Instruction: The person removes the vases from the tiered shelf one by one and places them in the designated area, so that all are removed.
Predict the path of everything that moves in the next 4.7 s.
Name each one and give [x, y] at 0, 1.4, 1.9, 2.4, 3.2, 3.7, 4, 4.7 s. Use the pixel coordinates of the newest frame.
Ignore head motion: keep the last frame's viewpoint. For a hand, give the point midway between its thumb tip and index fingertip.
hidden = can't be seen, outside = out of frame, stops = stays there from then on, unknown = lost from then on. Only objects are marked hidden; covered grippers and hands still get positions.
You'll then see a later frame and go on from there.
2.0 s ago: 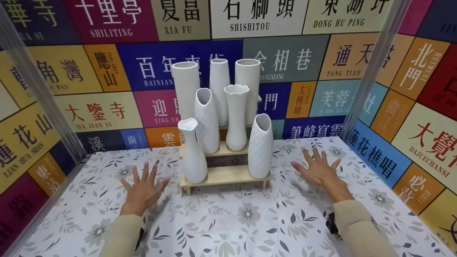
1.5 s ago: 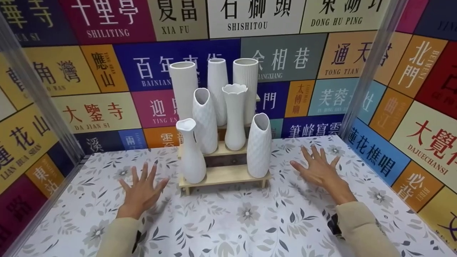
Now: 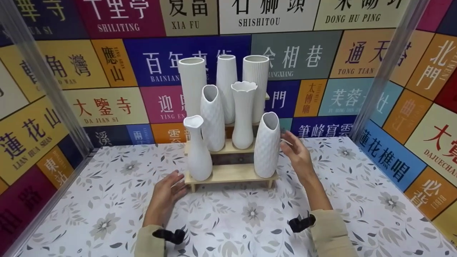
short white diamond-textured vase: [267, 146] [266, 147] [267, 146] [282, 139] [312, 130] [318, 130] [319, 133] [320, 137]
left hand: [182, 169] [192, 173] stops
right hand: [288, 135] [275, 141] [273, 143] [288, 133] [318, 123] [323, 125] [325, 128] [326, 133]

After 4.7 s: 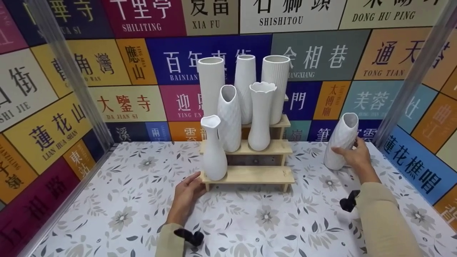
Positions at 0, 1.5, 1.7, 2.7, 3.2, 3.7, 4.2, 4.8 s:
white scallop-rimmed vase: [261, 117] [261, 117] [261, 117] [260, 117] [260, 119] [280, 118] [317, 129] [348, 145]
right hand: [348, 138] [274, 114] [268, 115] [267, 114] [267, 115] [287, 115] [324, 125] [354, 140]

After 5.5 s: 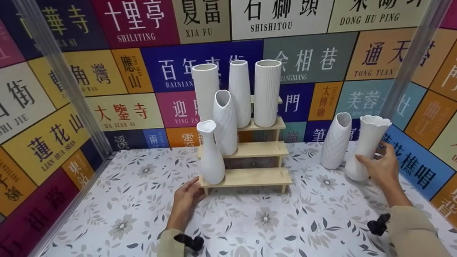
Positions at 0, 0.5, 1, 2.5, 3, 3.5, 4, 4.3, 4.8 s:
white scallop-rimmed vase: [366, 148] [360, 144] [361, 142] [358, 141] stops
right hand: [372, 144] [367, 141] [366, 140] [371, 134] [353, 132] [301, 139] [252, 154] [235, 158] [221, 159]

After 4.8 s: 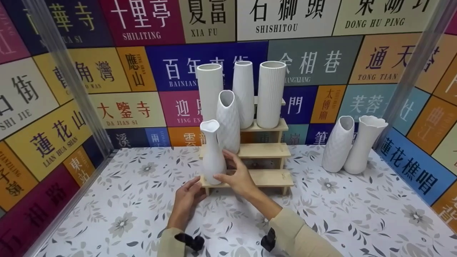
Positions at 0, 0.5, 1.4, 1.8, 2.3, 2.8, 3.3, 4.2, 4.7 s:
white bulbous narrow-necked vase: [213, 155] [213, 155] [250, 149] [303, 134] [337, 140] [350, 153] [347, 162] stops
right hand: [223, 159] [219, 157] [253, 152] [305, 138] [341, 141] [352, 154] [350, 163] [351, 164] [379, 139]

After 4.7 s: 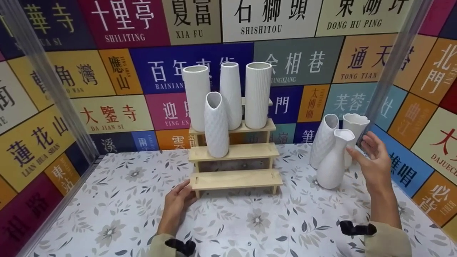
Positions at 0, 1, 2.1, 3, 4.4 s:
tall white diamond-textured vase: [216, 125] [216, 125] [216, 125] [218, 126] [311, 133]
right hand: [362, 136] [283, 133] [227, 126] [224, 129] [316, 138]

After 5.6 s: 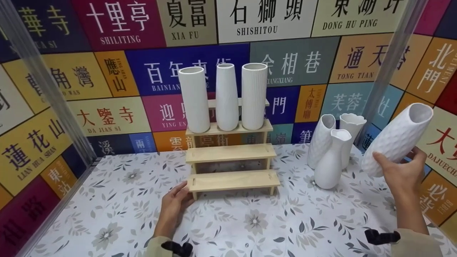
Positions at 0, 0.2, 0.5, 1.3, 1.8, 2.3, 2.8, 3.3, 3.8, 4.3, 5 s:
tall white diamond-textured vase: [396, 140] [388, 146] [371, 154] [361, 160] stops
right hand: [397, 144] [389, 149] [375, 157] [365, 162] [375, 149] [370, 133] [320, 116] [276, 99] [264, 93] [260, 93] [265, 94]

